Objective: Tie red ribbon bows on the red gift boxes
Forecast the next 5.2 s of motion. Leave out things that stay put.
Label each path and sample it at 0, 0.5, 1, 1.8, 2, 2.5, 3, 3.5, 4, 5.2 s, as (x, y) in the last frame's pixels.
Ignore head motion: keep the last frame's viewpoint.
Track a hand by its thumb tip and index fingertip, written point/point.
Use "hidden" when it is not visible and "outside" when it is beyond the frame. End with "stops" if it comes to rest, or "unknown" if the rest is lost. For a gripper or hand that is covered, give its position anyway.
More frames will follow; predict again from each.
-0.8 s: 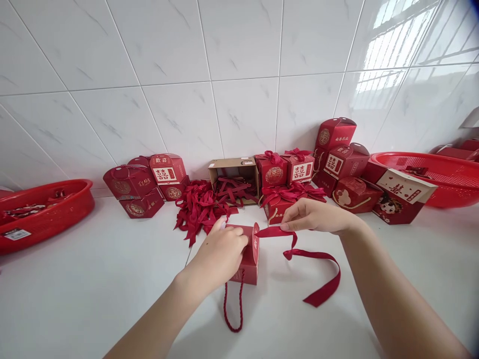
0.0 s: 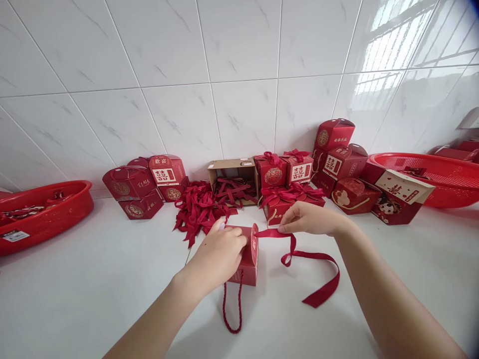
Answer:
red gift box with rope handle: (242, 256) (242, 256) (241, 258) (240, 259) (243, 266) (240, 267) (241, 269) stops
long red satin ribbon: (298, 252) (296, 252) (295, 253) (268, 257) (271, 260) (269, 263) stops
left hand: (233, 247)/(238, 261) (237, 240)/(239, 246) (240, 227)/(242, 236) (234, 234)/(229, 224) (240, 236)/(238, 227) (229, 231)/(232, 228) (225, 239)/(236, 234) (225, 235)/(230, 235) (228, 249)/(231, 234) (226, 239)/(230, 236)
right hand: (280, 233)/(296, 238) (272, 236)/(286, 243) (269, 235)/(274, 238) (257, 203)/(257, 213) (239, 222)/(241, 236) (236, 231)/(244, 246) (234, 234)/(241, 249) (238, 239)/(242, 253) (240, 237)/(245, 249) (231, 238)/(241, 252)

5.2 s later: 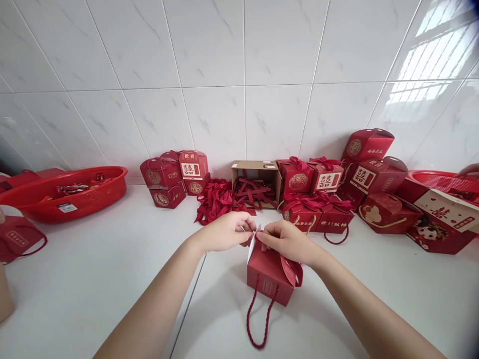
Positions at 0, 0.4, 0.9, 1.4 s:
long red satin ribbon: (294, 268) (294, 269) (294, 268) (282, 245)
left hand: (253, 236)/(257, 233) (254, 235)/(257, 233) (259, 233)/(256, 238) (216, 221)/(209, 220)
right hand: (258, 235)/(267, 251) (258, 234)/(269, 251) (258, 235)/(268, 251) (280, 213)/(279, 221)

